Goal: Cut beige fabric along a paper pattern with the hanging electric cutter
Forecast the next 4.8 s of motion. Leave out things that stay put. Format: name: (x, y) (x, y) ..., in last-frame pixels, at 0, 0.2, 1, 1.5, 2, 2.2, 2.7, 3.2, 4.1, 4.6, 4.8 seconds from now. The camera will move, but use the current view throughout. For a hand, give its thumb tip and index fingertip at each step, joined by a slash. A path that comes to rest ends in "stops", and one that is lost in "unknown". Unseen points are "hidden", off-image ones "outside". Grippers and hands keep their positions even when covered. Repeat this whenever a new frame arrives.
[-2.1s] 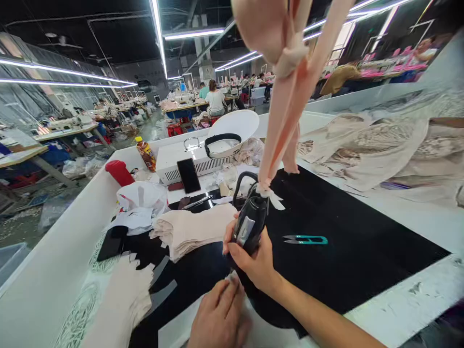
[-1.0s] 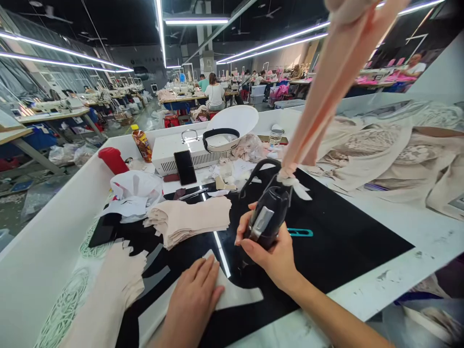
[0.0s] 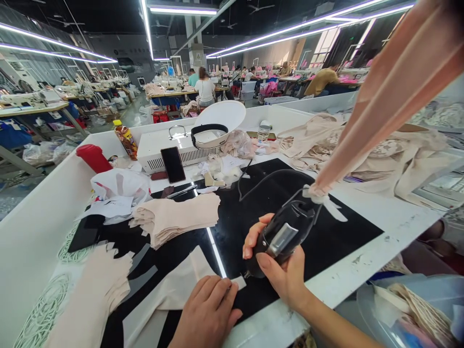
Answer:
black electric cutter: (284, 235) (284, 234) (279, 232) (283, 231) (282, 231) (280, 232) (291, 236) (289, 237) (295, 236) stops
left hand: (240, 307)/(238, 286) (242, 309)/(239, 287) (239, 305)/(237, 286) (237, 307)/(236, 286) (239, 306)/(237, 285) (240, 305)/(237, 284) (239, 307)/(237, 284) (236, 304)/(238, 289) (225, 287)/(230, 279) (220, 286)/(232, 280) (219, 284)/(230, 279)
right hand: (256, 250)/(261, 224) (255, 249)/(260, 222) (252, 248)/(258, 222) (253, 247)/(259, 221) (253, 245)/(259, 220) (252, 247)/(260, 221) (261, 252)/(265, 225) (260, 253)/(265, 227) (266, 248)/(270, 223) stops

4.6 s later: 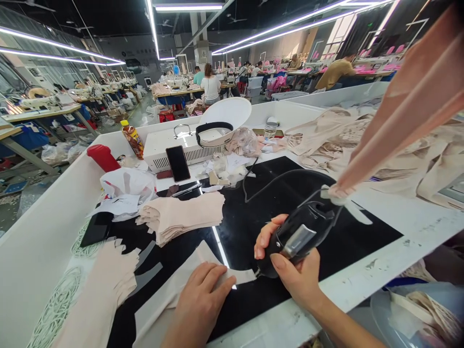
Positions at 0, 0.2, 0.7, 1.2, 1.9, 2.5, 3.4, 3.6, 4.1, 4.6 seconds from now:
black electric cutter: (300, 235) (299, 235) (280, 228) (273, 231) (287, 230) (285, 240) (295, 236) (288, 221) (279, 206) (263, 212)
curved beige fabric piece: (186, 280) (185, 280) (184, 286) (184, 285) (185, 283) (185, 285) (185, 283) (201, 274) (216, 271) (212, 282)
left hand: (223, 285)/(235, 279) (222, 283)/(233, 278) (225, 284)/(235, 278) (225, 284)/(235, 278) (223, 285)/(234, 278) (227, 285)/(235, 278) (225, 286)/(231, 275) (214, 279)/(219, 270) (208, 285)/(216, 286) (226, 277)/(229, 257)
right hand: (270, 251)/(274, 224) (268, 251)/(273, 223) (252, 241)/(257, 219) (245, 243)/(252, 223) (259, 243)/(264, 221) (256, 257)/(259, 230) (264, 246)/(270, 225) (259, 231)/(268, 212) (255, 217)/(262, 212) (242, 224)/(250, 216)

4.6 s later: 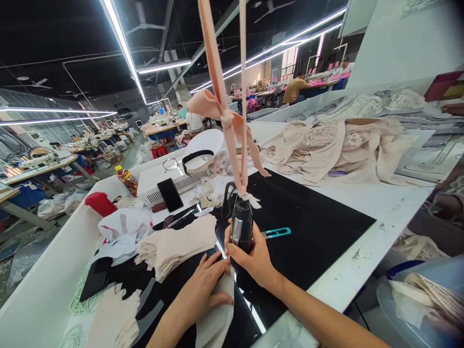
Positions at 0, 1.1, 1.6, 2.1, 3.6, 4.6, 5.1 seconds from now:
black electric cutter: (241, 227) (218, 240) (228, 232) (226, 234) (226, 253) (239, 241) (238, 244)
curved beige fabric piece: (218, 311) (211, 323) (212, 322) (212, 324) (209, 334) (212, 318) (214, 325)
left hand: (230, 303)/(230, 279) (220, 305)/(226, 268) (223, 312)/(224, 285) (222, 313)/(224, 282) (223, 312)/(233, 268) (210, 343)/(218, 344) (201, 302)/(211, 294)
right hand: (224, 242)/(233, 232) (202, 259)/(210, 244) (211, 247)/(220, 237) (211, 249)/(219, 239) (206, 274)/(214, 258) (222, 262)/(223, 238) (223, 267)/(222, 241)

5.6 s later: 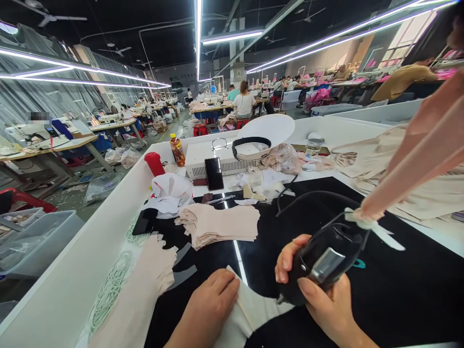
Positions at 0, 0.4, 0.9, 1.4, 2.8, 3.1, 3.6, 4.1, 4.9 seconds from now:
black electric cutter: (324, 259) (277, 231) (264, 230) (273, 233) (284, 244) (283, 244) (302, 245) (322, 253) (334, 264)
curved beige fabric piece: (244, 312) (244, 311) (245, 311) (246, 312) (248, 312) (248, 312) (246, 308) (235, 302) (228, 300)
left hand: (236, 291)/(240, 282) (237, 292)/(241, 284) (236, 290)/(242, 285) (235, 293)/(242, 284) (241, 300)/(251, 295) (241, 300)/(251, 294) (239, 300)/(249, 293) (264, 314)/(266, 300) (260, 319)/(265, 303)
right hand: (299, 273)/(293, 245) (254, 238)/(260, 222) (242, 239)/(249, 222) (249, 243)/(256, 225) (256, 252)/(265, 233) (256, 253)/(264, 233) (272, 255)/(279, 232) (292, 262)/(298, 244) (307, 272)/(308, 258)

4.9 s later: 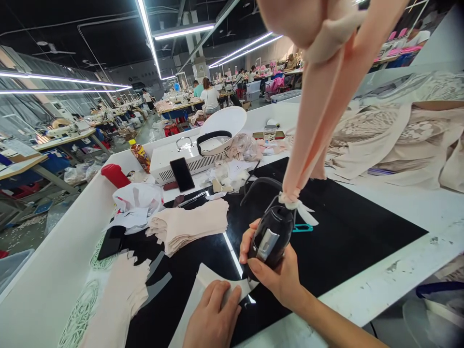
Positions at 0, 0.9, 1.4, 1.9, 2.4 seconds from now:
black electric cutter: (270, 241) (265, 243) (262, 242) (257, 242) (254, 240)
right hand: (248, 255)/(253, 240) (244, 260)/(246, 234) (241, 258)/(245, 236) (235, 257)/(240, 236) (232, 255)/(237, 238)

